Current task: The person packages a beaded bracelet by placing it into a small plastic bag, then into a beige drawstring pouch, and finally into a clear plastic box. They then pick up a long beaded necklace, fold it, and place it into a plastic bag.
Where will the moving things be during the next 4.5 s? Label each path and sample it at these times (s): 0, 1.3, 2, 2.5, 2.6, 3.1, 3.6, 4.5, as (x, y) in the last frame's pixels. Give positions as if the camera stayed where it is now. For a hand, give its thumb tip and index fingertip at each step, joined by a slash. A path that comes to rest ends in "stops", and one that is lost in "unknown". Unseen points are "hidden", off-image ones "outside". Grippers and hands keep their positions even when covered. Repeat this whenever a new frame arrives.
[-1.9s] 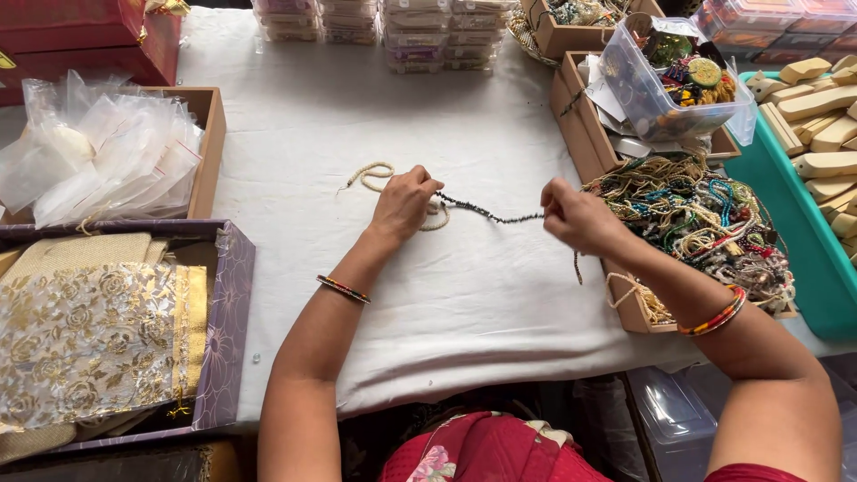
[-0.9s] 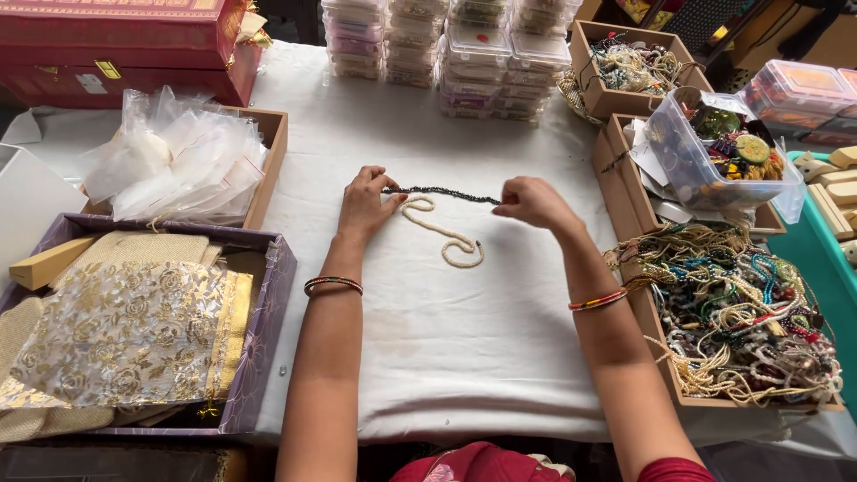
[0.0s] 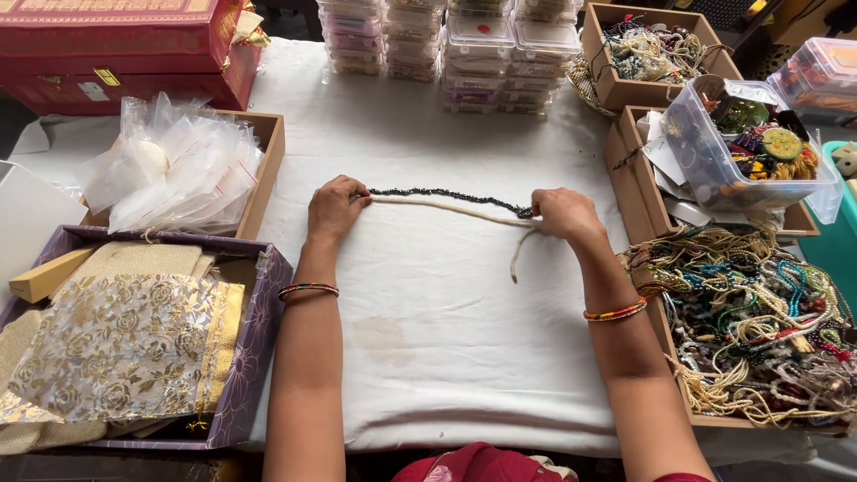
black bead strand: (449, 194) (463, 196) (445, 196) (447, 193) (447, 192) (473, 193) (454, 197) (452, 195)
cream bead strand: (458, 210) (448, 188) (437, 189) (442, 187) (442, 190) (468, 190) (450, 196) (435, 202)
left hand: (371, 200)/(367, 197) (339, 189)/(343, 191) (352, 193)/(347, 191) (346, 190)/(346, 179) (342, 190)/(345, 188) (358, 195)/(355, 190) stops
right hand: (539, 230)/(532, 217) (557, 180)/(567, 185) (514, 200)/(523, 182) (551, 192)/(547, 190) (552, 192)/(549, 190) (409, 215)/(416, 173) (534, 203)/(538, 177) (556, 203)/(556, 196)

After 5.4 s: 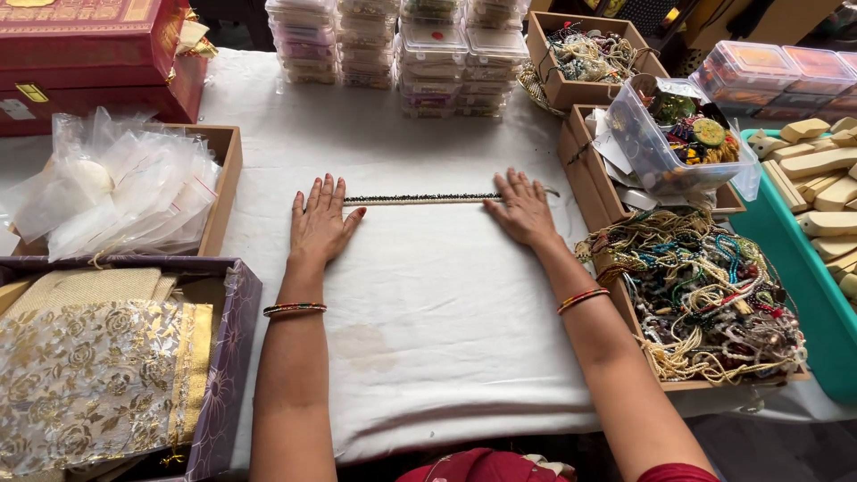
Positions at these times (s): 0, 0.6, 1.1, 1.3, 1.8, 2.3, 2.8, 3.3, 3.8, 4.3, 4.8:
black bead strand: (426, 197) (447, 196) (446, 200) (448, 199) (448, 197) (449, 196) (450, 197) (452, 195) (456, 198) (451, 214) (459, 209)
cream bead strand: (426, 202) (450, 202) (449, 205) (451, 204) (452, 203) (453, 202) (452, 202) (454, 200) (459, 203) (458, 218) (468, 215)
left hand: (364, 210)/(344, 180) (334, 201)/(336, 201) (333, 203)/(335, 197) (335, 205)/(338, 201) (346, 208)/(343, 206) (350, 213)/(339, 206) (343, 206)/(338, 201) (371, 214)/(365, 205) (375, 202)/(377, 203) (343, 171)/(359, 175) (386, 194)/(398, 214)
right hand: (484, 202)/(495, 174) (403, 204)/(389, 179) (392, 196)/(378, 195) (394, 194)/(380, 197) (397, 192)/(382, 195) (402, 193)/(384, 196) (397, 195)/(385, 195) (379, 214)/(369, 193) (381, 197)/(379, 192) (369, 210)/(377, 204) (396, 176)/(397, 186)

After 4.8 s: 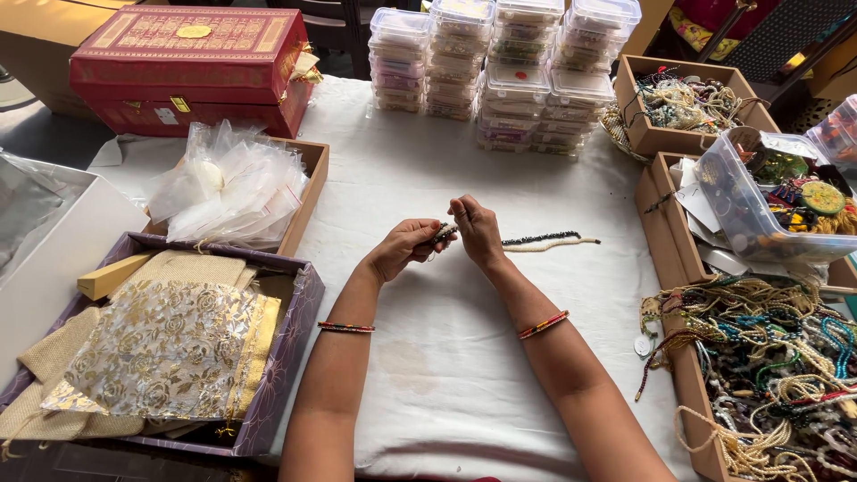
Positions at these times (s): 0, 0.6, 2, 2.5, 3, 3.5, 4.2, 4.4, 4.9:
black bead strand: (509, 242) (427, 226) (423, 221) (423, 231) (418, 227) (423, 225) (416, 218) stops
cream bead strand: (517, 249) (427, 222) (426, 224) (427, 234) (420, 229) (427, 226) (417, 220) stops
left hand: (437, 219)/(447, 239) (418, 215)/(426, 227) (427, 230)/(433, 223) (420, 229)/(426, 232) (411, 220)/(420, 224) (418, 222)/(425, 220) (409, 214)/(414, 209) (411, 216)/(407, 214) (410, 207)/(421, 212)
right hand: (450, 203)/(451, 212) (424, 226)/(431, 223) (432, 211)/(424, 212) (431, 209)/(426, 219) (433, 215)/(430, 210) (433, 213)/(429, 210) (432, 210)/(426, 212) (422, 219)/(425, 211) (431, 215)/(424, 212)

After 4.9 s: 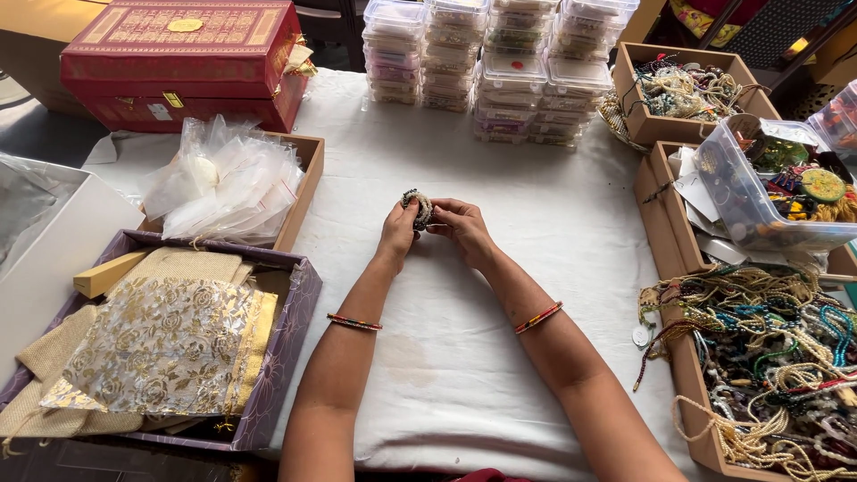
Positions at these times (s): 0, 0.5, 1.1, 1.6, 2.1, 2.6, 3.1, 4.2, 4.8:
black bead strand: (416, 209) (407, 203) (423, 209) (435, 222) (435, 217) (434, 216) (437, 215) (433, 221) (439, 214)
cream bead strand: (420, 209) (409, 202) (426, 208) (438, 222) (434, 217) (434, 215) (435, 214) (431, 219) (438, 212)
left hand: (413, 200)/(424, 205) (402, 192)/(414, 198) (418, 204)/(429, 215) (425, 218)/(420, 235) (422, 207)/(431, 216) (420, 205)/(429, 211) (421, 208)/(423, 210) (276, 164)/(263, 155) (339, 139)/(337, 139)
right hand: (434, 208)/(427, 205) (423, 223)/(422, 210) (417, 226)/(424, 202) (424, 228)/(416, 210) (425, 218)/(425, 206) (424, 218)/(422, 199) (428, 216)/(424, 203) stops

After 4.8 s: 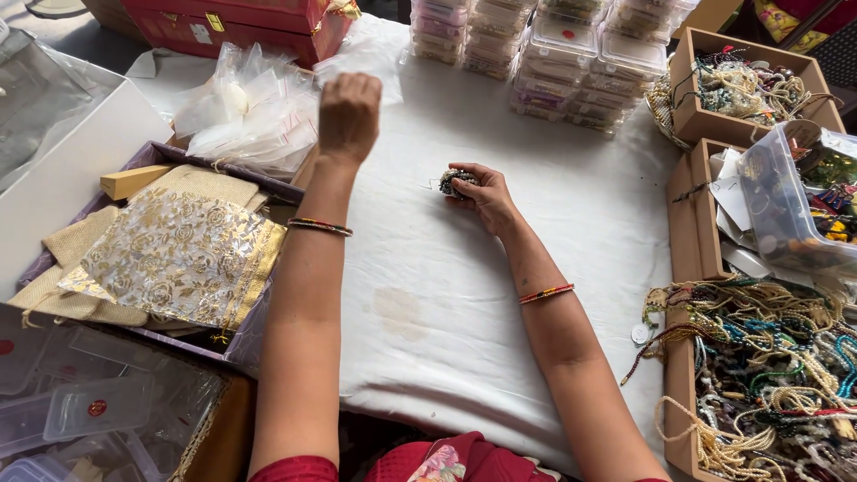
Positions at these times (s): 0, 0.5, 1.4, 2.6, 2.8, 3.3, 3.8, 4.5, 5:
black bead strand: (457, 182) (494, 157) (493, 156) (493, 152) (477, 159) (472, 166) (479, 163) (463, 172) (450, 180)
cream bead strand: (457, 179) (496, 153) (493, 152) (494, 148) (478, 156) (471, 164) (477, 161) (464, 169) (453, 175)
small clear zip bag: (368, 64) (443, 155) (425, 149) (443, 133) (443, 130) (444, 124) (449, 133) (473, 149) (457, 165)
small clear zip bag: hidden (425, 149) (334, 92) (317, 102) stops
left hand: (369, 89)/(368, 89) (435, 184)/(434, 185) (340, 108)/(321, 73) (454, 156)/(454, 152) (450, 154)/(454, 151) (450, 151)/(454, 149) (462, 167)/(474, 143) (464, 164)/(474, 142) (461, 142)/(467, 131)
right hand: (451, 180)/(447, 166) (494, 152)/(499, 140) (491, 152)/(496, 140) (494, 148)/(498, 136) (478, 154)/(479, 140) (470, 161)/(468, 147) (477, 156)/(475, 145) (501, 143)/(498, 136) (479, 167)/(489, 165)

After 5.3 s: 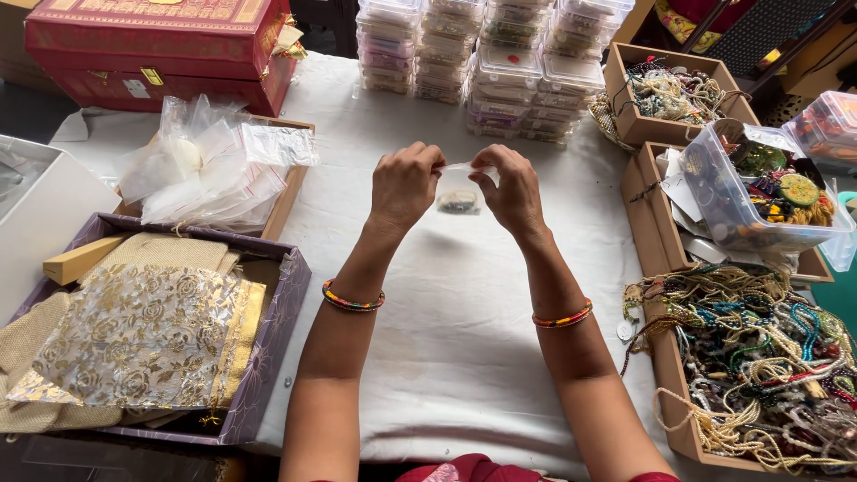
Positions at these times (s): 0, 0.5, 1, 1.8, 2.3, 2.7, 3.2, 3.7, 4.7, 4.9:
black bead strand: (458, 205) (452, 205) (449, 223) (460, 256) (473, 241) (474, 242) (474, 242) (471, 243) (464, 241) (438, 250)
cream bead strand: (458, 198) (452, 208) (449, 227) (457, 255) (469, 242) (472, 243) (470, 243) (468, 242) (459, 238) (435, 249)
small clear zip bag: (458, 189) (453, 219) (449, 233) (457, 253) (468, 241) (472, 243) (469, 242) (469, 243) (461, 237) (434, 247)
gold floral drawstring pouch: (146, 336) (146, 336) (146, 336) (146, 336) (146, 336) (133, 305) (136, 304) (361, 279) (385, 197) (381, 191)
left hand: (439, 178)/(438, 171) (417, 248)/(439, 218) (436, 235)/(436, 233) (439, 233)/(435, 221) (211, 307)/(230, 274) (212, 285)/(228, 276) (226, 275)/(241, 270) (407, 232)/(407, 235) (412, 222)/(413, 221) (411, 227)/(418, 209)
right hand: (466, 178)/(474, 172) (502, 235)/(473, 217) (463, 244)/(464, 239) (462, 245)/(461, 236) (474, 225)/(476, 223) (475, 227)/(479, 225) (476, 227)/(479, 225) (475, 228)/(478, 227) (474, 218)/(475, 219) (442, 233)/(445, 232)

